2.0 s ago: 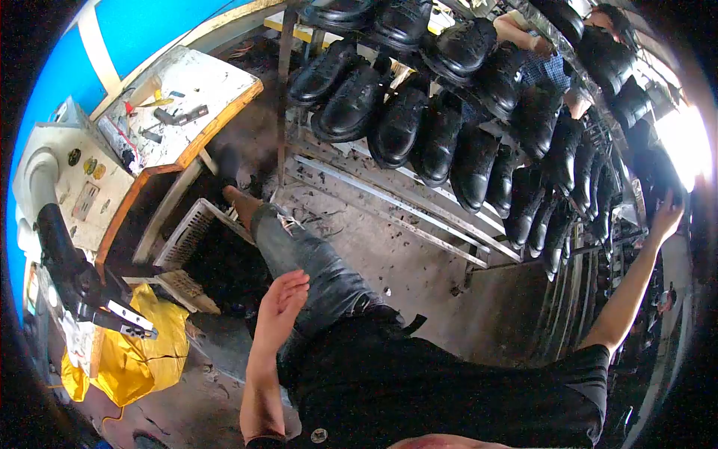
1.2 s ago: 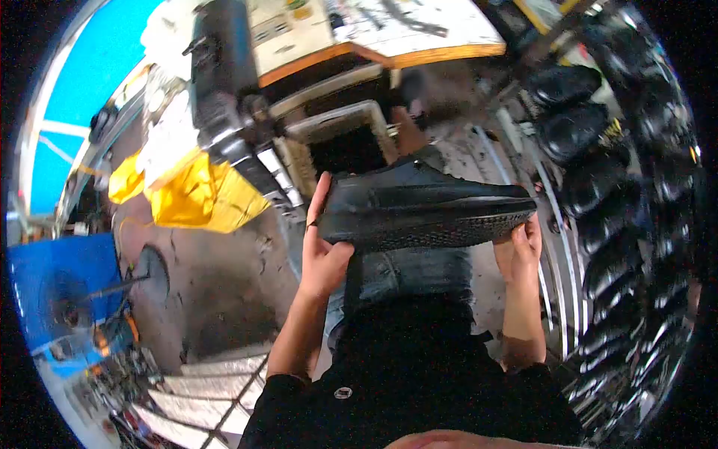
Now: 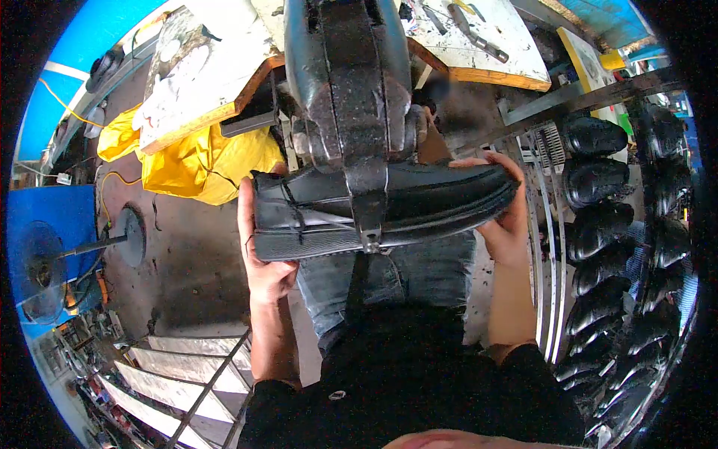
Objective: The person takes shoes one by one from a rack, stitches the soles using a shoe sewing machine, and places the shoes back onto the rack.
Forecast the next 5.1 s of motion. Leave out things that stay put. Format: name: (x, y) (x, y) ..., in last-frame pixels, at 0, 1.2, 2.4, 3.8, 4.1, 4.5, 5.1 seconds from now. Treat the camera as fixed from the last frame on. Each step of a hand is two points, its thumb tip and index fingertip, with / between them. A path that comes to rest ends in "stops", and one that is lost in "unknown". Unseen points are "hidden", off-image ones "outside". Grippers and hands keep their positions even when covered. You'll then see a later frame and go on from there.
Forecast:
black leather shoe: (387, 208) (367, 221) (409, 207) (348, 214) (341, 228) (372, 214) (391, 202)
left hand: (295, 269)/(249, 179) (355, 270)/(298, 193) (377, 256)/(358, 194) (232, 258)/(238, 222) (326, 280)/(214, 211) (333, 266)/(276, 171) (282, 236)/(220, 187)
right hand: (468, 221)/(489, 148) (386, 240)/(395, 176) (442, 234)/(447, 163) (424, 261)/(442, 158) (392, 272)/(396, 177) (406, 262)/(411, 175) (443, 266)/(482, 168)

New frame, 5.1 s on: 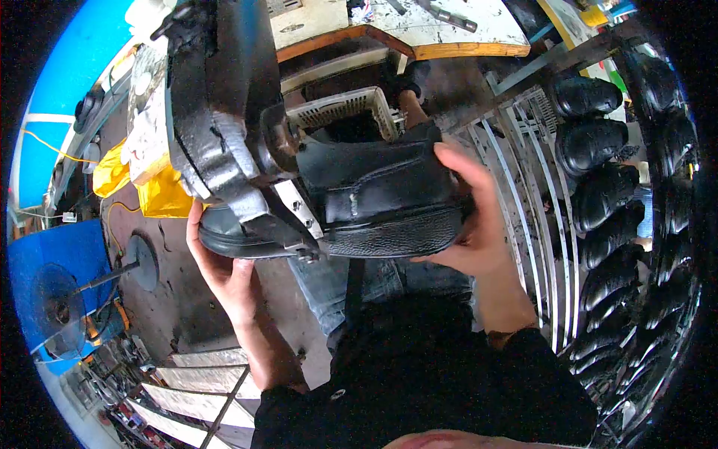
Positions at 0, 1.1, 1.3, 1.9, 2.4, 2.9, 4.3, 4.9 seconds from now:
black leather shoe: (348, 202) (320, 214) (321, 215) (333, 219) (344, 207) (364, 213) (539, 228) hidden
left hand: (252, 250)/(195, 211) (230, 255)/(176, 220) (232, 261)/(190, 225) (328, 264)/(297, 197) (348, 266)/(304, 201) (362, 264)/(310, 206) (371, 195)/(388, 174) (460, 243)/(464, 230)
right hand: (413, 262)/(438, 151) (370, 266)/(380, 162) (359, 264)/(358, 168) (350, 268)/(317, 182) (361, 275)/(345, 169) (418, 240)/(410, 192) (579, 307)/(611, 272) unknown

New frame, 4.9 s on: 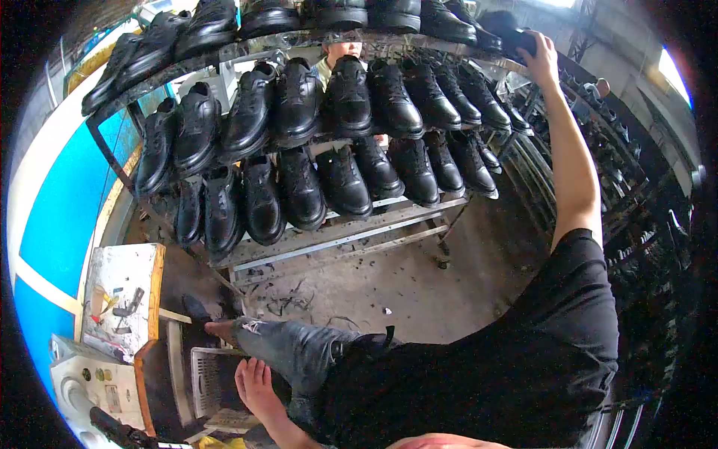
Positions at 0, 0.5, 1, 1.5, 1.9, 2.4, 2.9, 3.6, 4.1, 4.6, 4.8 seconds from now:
black leather shoe: hidden (531, 47) (550, 31) (222, 364) (210, 390) (188, 401) (194, 446) (191, 446) (192, 436) (209, 413) (199, 401)
left hand: (243, 371)/(244, 362) (255, 365)/(252, 357) (255, 360)/(254, 354) (235, 407)/(200, 400) (226, 437)/(193, 440) outside outside outside (225, 445)/(196, 441) (223, 438)/(194, 435) (219, 437)/(190, 433)
right hand: (520, 45)/(529, 29) (546, 80)/(543, 55) (553, 43)/(571, 38) (255, 317)/(235, 281) (229, 328)/(220, 304) (195, 364)/(164, 324) (207, 408)/(175, 385) (210, 438)/(180, 426) (213, 432)/(180, 431) (239, 387)/(202, 365) (230, 367)/(188, 347)

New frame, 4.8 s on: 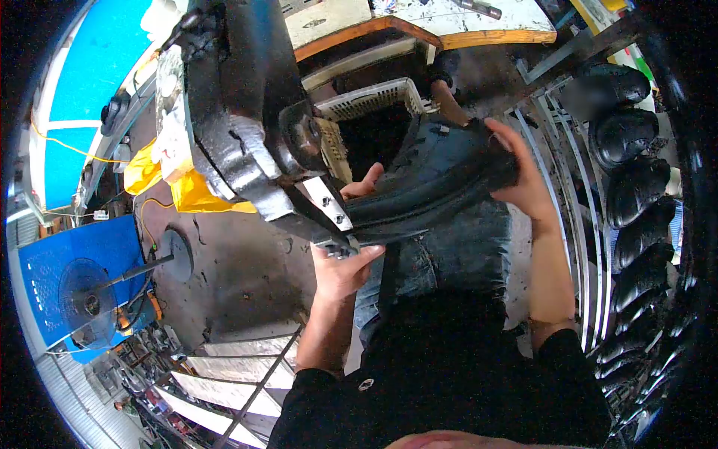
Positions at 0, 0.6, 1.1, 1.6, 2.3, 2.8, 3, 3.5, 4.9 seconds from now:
black leather shoe: (429, 182) (447, 177) (384, 201) (338, 219) (371, 208) (392, 203) (404, 192) (457, 185) (346, 214)
left hand: (387, 253)/(352, 183) (341, 241)/(342, 214) (304, 256)/(301, 226) (271, 270)/(273, 241) (345, 249)/(321, 220) (350, 249)/(328, 217) (345, 245)/(325, 211) (354, 235)/(340, 195) (296, 268)/(222, 239)
right hand: (483, 202)/(488, 124) (504, 237)/(538, 105) (444, 250)/(452, 127) (368, 262)/(346, 169) (392, 246)/(389, 229) (437, 200)/(436, 193) (470, 187)/(484, 142) (537, 189)/(552, 112) (390, 254)/(381, 143)

